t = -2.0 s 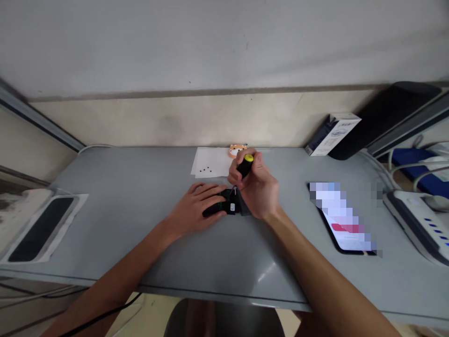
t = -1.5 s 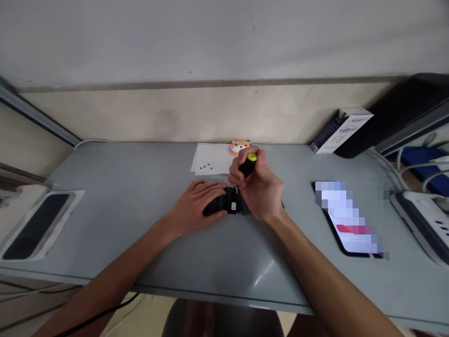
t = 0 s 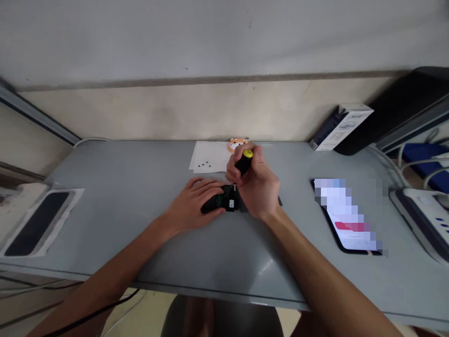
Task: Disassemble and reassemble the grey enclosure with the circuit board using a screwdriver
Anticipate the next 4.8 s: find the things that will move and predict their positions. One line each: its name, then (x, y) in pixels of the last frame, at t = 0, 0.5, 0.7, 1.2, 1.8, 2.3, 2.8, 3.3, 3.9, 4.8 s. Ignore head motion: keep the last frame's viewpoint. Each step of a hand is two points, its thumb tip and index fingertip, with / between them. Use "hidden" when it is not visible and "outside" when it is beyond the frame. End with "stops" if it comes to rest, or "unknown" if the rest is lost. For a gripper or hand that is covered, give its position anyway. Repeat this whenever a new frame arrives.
black and yellow screwdriver: (243, 166) (245, 165) (245, 164) (246, 163) (255, 160) (274, 151) (283, 146) (261, 172) (267, 168) (269, 169)
green circuit board: (225, 198) (225, 199) (225, 198) (225, 197) (223, 195) (223, 195) (223, 196) (223, 191) (223, 186) (220, 222)
grey enclosure base tray: (218, 200) (218, 201) (218, 201) (218, 200) (216, 197) (216, 197) (218, 197) (216, 193) (217, 188) (210, 193)
grey enclosure lid with red lettering: (246, 205) (246, 205) (246, 205) (246, 205) (246, 205) (246, 205) (246, 205) (255, 196) (257, 190) (247, 190)
tiny black screw: hidden hidden hidden hidden (220, 194) (224, 179) (227, 167) stops
left hand: (224, 207)/(225, 194) (223, 208)/(225, 195) (225, 208)/(225, 195) (224, 207)/(225, 195) (215, 188)/(216, 193) (227, 160)/(225, 164) (230, 212)/(234, 186) (227, 203)/(233, 177) (227, 199)/(235, 167) (198, 197)/(202, 191)
right hand: (259, 135)/(241, 160) (263, 131)/(244, 159) (264, 131)/(243, 159) (265, 131)/(245, 159) (285, 124)/(268, 146) (306, 124)/(290, 137) (309, 121)/(278, 144) (246, 180)/(241, 171) (247, 173)/(250, 169) (249, 170)/(249, 170)

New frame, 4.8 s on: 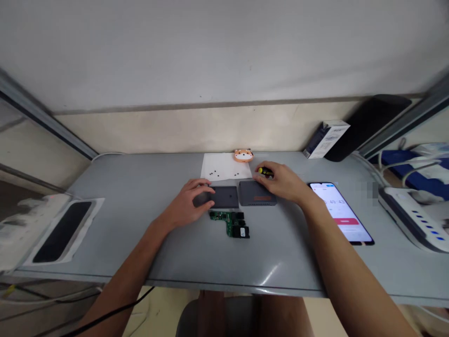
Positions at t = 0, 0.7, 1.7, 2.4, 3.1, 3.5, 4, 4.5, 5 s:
black and yellow screwdriver: (272, 174) (267, 181) (270, 177) (269, 176) (268, 176) (268, 175) (274, 176) (256, 222) (245, 192)
green circuit board: (233, 223) (233, 223) (233, 223) (233, 223) (233, 223) (233, 223) (233, 223) (234, 221) (224, 194)
left hand: (212, 201)/(215, 195) (210, 198)/(212, 192) (204, 189)/(209, 186) (201, 186)/(206, 182) (198, 185)/(201, 185) (200, 186)/(201, 184) (204, 189)/(208, 184) (199, 185)/(204, 181) (201, 192)/(206, 189)
right hand: (255, 175)/(255, 176) (250, 177)/(249, 180) (252, 177)/(251, 178) (253, 176)/(252, 178) (251, 173)/(251, 176) (251, 173)/(251, 175) (254, 176)/(251, 179) (235, 237)/(236, 224) (229, 204)/(227, 198)

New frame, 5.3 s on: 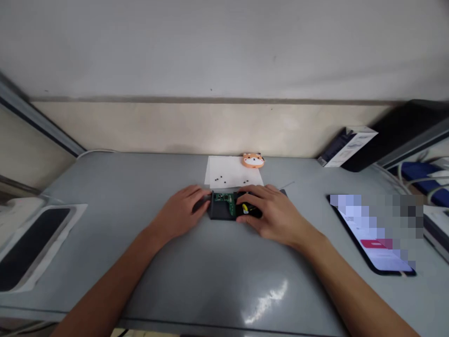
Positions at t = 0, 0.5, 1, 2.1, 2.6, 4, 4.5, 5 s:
black and yellow screwdriver: (260, 202) (266, 198) (317, 183) (290, 174) (301, 177) (288, 185) (284, 192) (281, 193)
green circuit board: (234, 203) (237, 204) (238, 205) stops
grey enclosure base tray: (228, 207) (231, 207) stops
tiny black screw: (244, 183) (244, 183) (244, 183) (244, 183) (251, 184) (238, 197) (250, 199) (249, 200)
left hand: (209, 202)/(214, 197) (210, 198)/(213, 198) (234, 211)/(239, 188) (242, 215)/(245, 191) (241, 215)/(243, 193) (238, 197)/(240, 201) (239, 215)/(246, 190) (237, 215)/(246, 192)
right hand: (241, 216)/(239, 205) (241, 213)/(237, 197) (365, 159)/(318, 176) (312, 156)/(290, 172) (344, 156)/(306, 172) (327, 159)/(292, 178) (301, 171)/(280, 187) (294, 173)/(281, 189)

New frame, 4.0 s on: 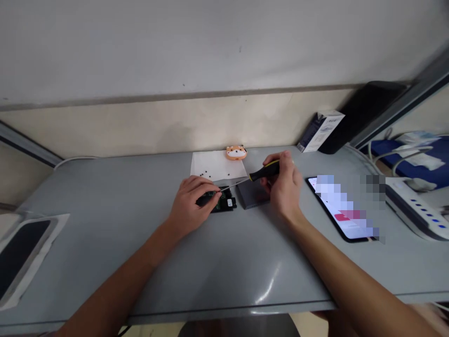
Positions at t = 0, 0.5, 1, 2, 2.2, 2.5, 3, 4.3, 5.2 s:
black and yellow screwdriver: (260, 174) (255, 181) (253, 182) (241, 174) (236, 170) (240, 171) (239, 167) (240, 165) (242, 168)
tiny black screw: (220, 191) (230, 192) (230, 193) (229, 189) hidden hidden hidden hidden hidden
left hand: (217, 190)/(219, 194) (220, 208)/(226, 184) (219, 208)/(226, 185) (219, 208)/(221, 199) stops
right hand: (288, 146)/(264, 167) (266, 160)/(254, 177) (262, 162)/(254, 179) (235, 155)/(242, 171) (227, 151)/(235, 168) (231, 155)/(238, 170) (250, 141)/(230, 157) (255, 137)/(238, 157) (259, 136)/(233, 151)

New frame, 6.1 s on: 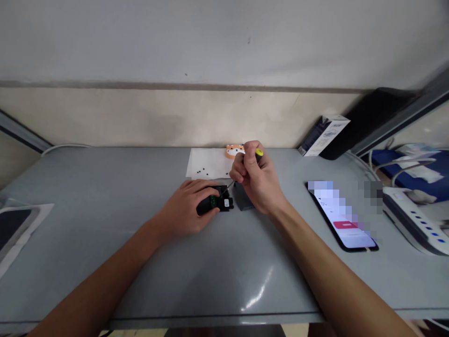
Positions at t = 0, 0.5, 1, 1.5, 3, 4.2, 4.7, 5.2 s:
black and yellow screwdriver: (243, 169) (243, 166) (245, 165) (243, 164) (255, 156) (232, 169) (230, 171) (217, 167)
tiny black screw: hidden hidden hidden hidden (220, 172) (200, 188) (199, 190) (198, 191)
left hand: (217, 206)/(221, 199) (215, 206)/(220, 198) (216, 206)/(221, 198) (216, 205)/(221, 197) (202, 182)/(206, 180) (189, 182)/(196, 185) (192, 187)/(199, 192) (193, 187)/(201, 191)
right hand: (251, 142)/(246, 157) (259, 138)/(243, 153) (264, 133)/(242, 151) (260, 134)/(240, 146) (268, 133)/(263, 153) (239, 149)/(238, 162) (236, 151)/(235, 164) (210, 154)/(218, 162)

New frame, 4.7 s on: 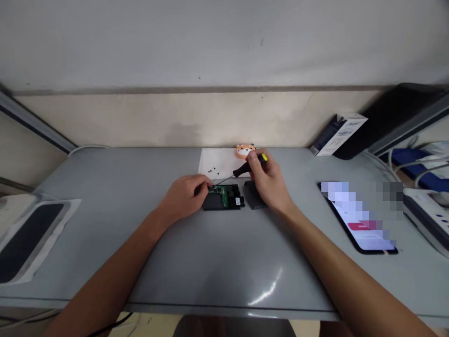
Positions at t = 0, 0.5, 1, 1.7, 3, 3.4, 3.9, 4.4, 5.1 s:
black and yellow screwdriver: (243, 169) (230, 165) (223, 160) (224, 160) (226, 159) (228, 159) (227, 158) (254, 144) (282, 185)
left hand: (204, 184)/(211, 189) (206, 185)/(212, 189) (206, 185)/(211, 188) (204, 184)/(209, 188) (205, 184)/(211, 189) (205, 184)/(212, 188) (205, 185)/(212, 188) (205, 185)/(213, 188) (212, 205)/(214, 182)
right hand: (249, 150)/(247, 162) (224, 153)/(230, 160) (210, 138)/(216, 151) (228, 132)/(217, 147) (241, 126)/(225, 146) (240, 127)/(217, 139) (240, 126)/(225, 140) (255, 119)/(246, 125) (258, 202)/(250, 178)

